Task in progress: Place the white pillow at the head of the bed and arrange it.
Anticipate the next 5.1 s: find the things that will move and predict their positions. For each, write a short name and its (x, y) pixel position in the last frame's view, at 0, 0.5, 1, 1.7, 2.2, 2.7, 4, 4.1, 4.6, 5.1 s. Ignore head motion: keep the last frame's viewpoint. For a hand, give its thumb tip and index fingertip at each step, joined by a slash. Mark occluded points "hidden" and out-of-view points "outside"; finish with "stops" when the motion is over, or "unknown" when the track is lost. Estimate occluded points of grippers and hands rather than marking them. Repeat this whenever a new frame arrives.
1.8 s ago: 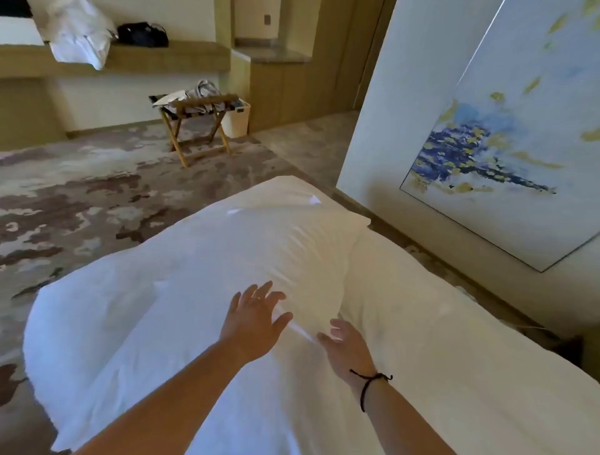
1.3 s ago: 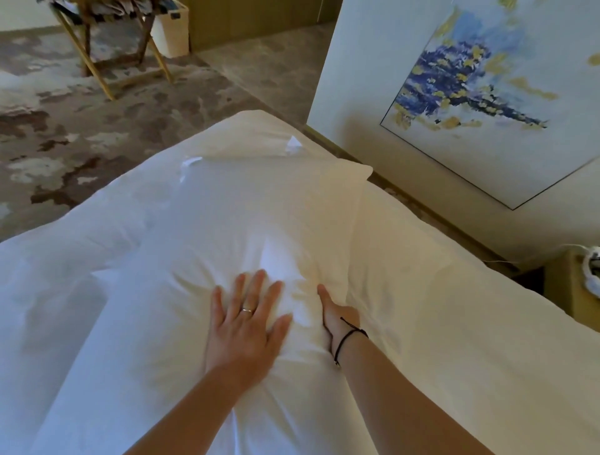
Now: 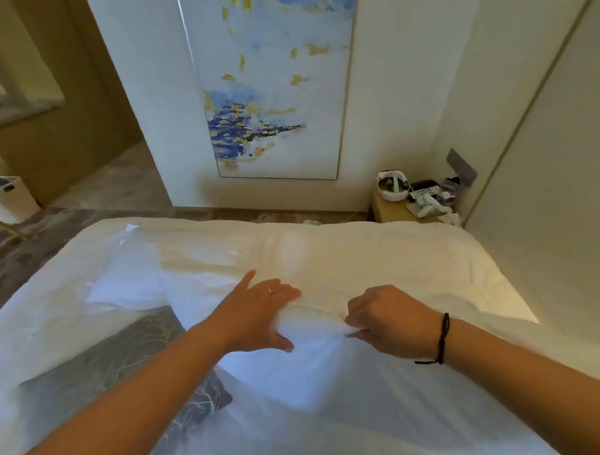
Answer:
large white pillow: (347, 347) (414, 395) (413, 403) (433, 352) (533, 351) (524, 361) (482, 325) stops
left hand: (295, 345)/(300, 289) (414, 371)/(408, 346) (431, 374)/(425, 352) (480, 268)/(476, 270) outside outside/(584, 343) (347, 391)/(356, 389) (313, 401)/(321, 394) (198, 382)/(196, 372) (198, 362)/(180, 351)
right hand: (346, 332)/(365, 333) (488, 397)/(490, 388) (486, 401)/(490, 382) (566, 317)/(576, 335) outside outside (423, 367)/(414, 351) (389, 372)/(380, 355) (268, 363)/(263, 345) (230, 328)/(224, 307)

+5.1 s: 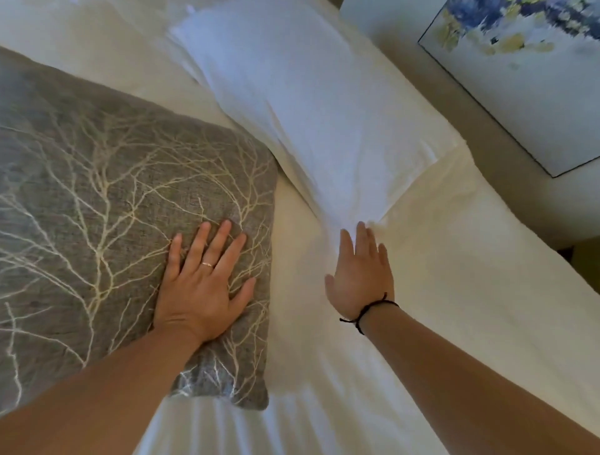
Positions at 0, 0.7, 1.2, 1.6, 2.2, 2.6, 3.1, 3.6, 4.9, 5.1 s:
smaller white pillow: (319, 113) (320, 121) (305, 254) outside outside outside outside outside outside outside
left hand: (250, 276)/(237, 231) (246, 276)/(234, 233) outside/(285, 346) unknown
right hand: (332, 269)/(350, 227) (358, 224)/(362, 227) outside unknown

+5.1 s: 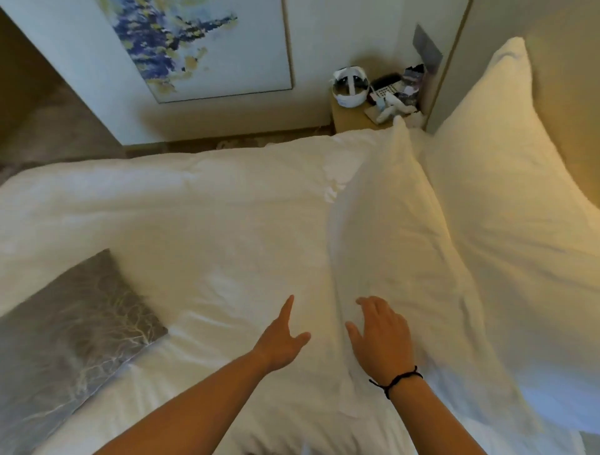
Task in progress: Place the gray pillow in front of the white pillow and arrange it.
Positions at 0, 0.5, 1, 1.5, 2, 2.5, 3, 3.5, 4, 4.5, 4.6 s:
large white pillow: (520, 235) (520, 235) (520, 235) (520, 235) (520, 235) (520, 235) (520, 235) (520, 235) (520, 235) (499, 248) (501, 256)
gray pillow with branch pattern: (70, 347) (70, 347) (66, 347) (60, 345) (154, 312) (342, 243) (343, 242) (339, 244) (344, 225) stops
left hand: (312, 332)/(291, 293) (122, 367)/(99, 359) (81, 383)/(63, 371) (90, 370)/(46, 352) (183, 345)/(133, 306) (355, 335)/(335, 269) (390, 316)/(363, 266) (438, 339)/(436, 290) (509, 359)/(519, 336) outside outside
right hand: (349, 321)/(359, 301) (163, 359)/(165, 338) (127, 326)/(145, 328) (97, 326)/(109, 324) (172, 306)/(183, 304) (387, 269)/(398, 278) (390, 288)/(400, 290) (432, 377)/(440, 350) outside outside outside

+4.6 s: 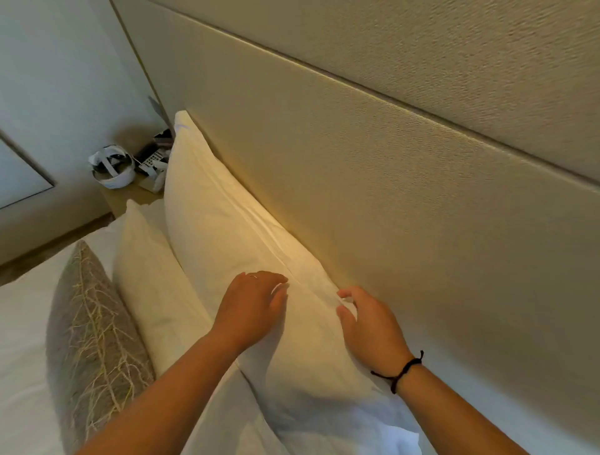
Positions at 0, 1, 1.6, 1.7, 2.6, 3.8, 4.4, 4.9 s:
large white pillow: (272, 281) (269, 282) (249, 256) (249, 258) (259, 265) (228, 240) (216, 228) (215, 219)
left hand: (285, 284)/(286, 275) (302, 254)/(298, 252) (243, 209)/(213, 215) (245, 207)/(219, 220) (229, 201)/(225, 205) (200, 178)/(198, 173) (175, 125)/(173, 119) (197, 157)/(207, 158)
right hand: (337, 304)/(338, 292) (373, 332)/(358, 322) (261, 269)/(282, 272) (265, 265)/(278, 271) (302, 265)/(308, 275) (224, 183)/(214, 182) (219, 176)/(205, 174) (212, 160)/(204, 159)

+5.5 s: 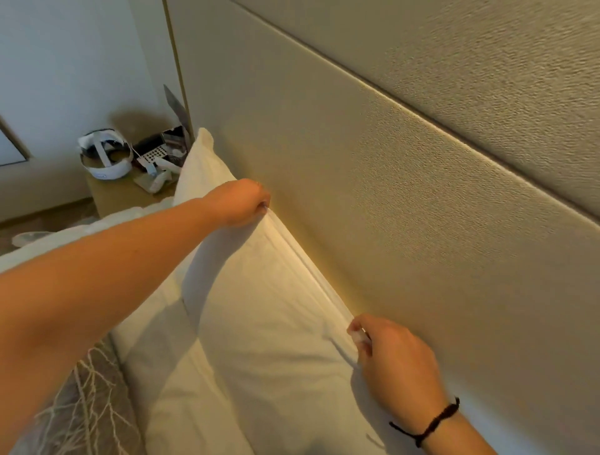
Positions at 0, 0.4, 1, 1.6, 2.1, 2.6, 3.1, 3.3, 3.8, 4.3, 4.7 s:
large white pillow: (277, 319) (294, 341) (304, 349) (308, 370) (293, 394) stops
smaller white pillow: (169, 375) (169, 375) (169, 375) (169, 375) (218, 422) (197, 412) (196, 418) (202, 435) outside (217, 443) (200, 434)
left hand: (263, 206)/(263, 208) (275, 203)/(272, 208) (299, 255)/(280, 246) (349, 353)/(332, 334) (185, 361)/(202, 337) (169, 359)/(173, 360) (134, 381)/(146, 377) (144, 386)/(170, 375) (186, 397)/(193, 386) (208, 361)/(203, 360) (189, 354)/(190, 355)
right hand: (366, 334)/(351, 325) (408, 366)/(388, 363) (364, 443)/(394, 382) outside outside outside outside outside outside outside outside

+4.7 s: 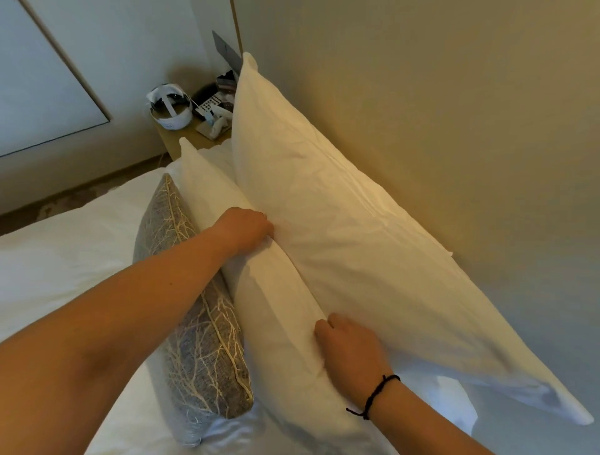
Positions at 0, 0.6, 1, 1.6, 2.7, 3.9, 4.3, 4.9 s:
smaller white pillow: (277, 305) (254, 278) (244, 251) (252, 260) (287, 319) (240, 260) stops
gray pillow with branch pattern: (192, 319) (192, 319) (192, 319) (192, 319) (192, 319) (200, 314) (236, 285) (210, 290)
left hand: (267, 233)/(267, 237) (215, 172)/(213, 170) (232, 168)/(228, 171) (247, 202)/(238, 202) (276, 285)/(281, 283) (154, 305)/(146, 310) (205, 269)/(198, 268) (232, 296)/(202, 278)
right hand: (332, 340)/(327, 342) (255, 234)/(249, 223) (266, 229)/(257, 230) (242, 280)/(271, 247) (360, 432)/(408, 450) (187, 304)/(181, 281) (230, 271)/(224, 249) (281, 310)/(282, 278)

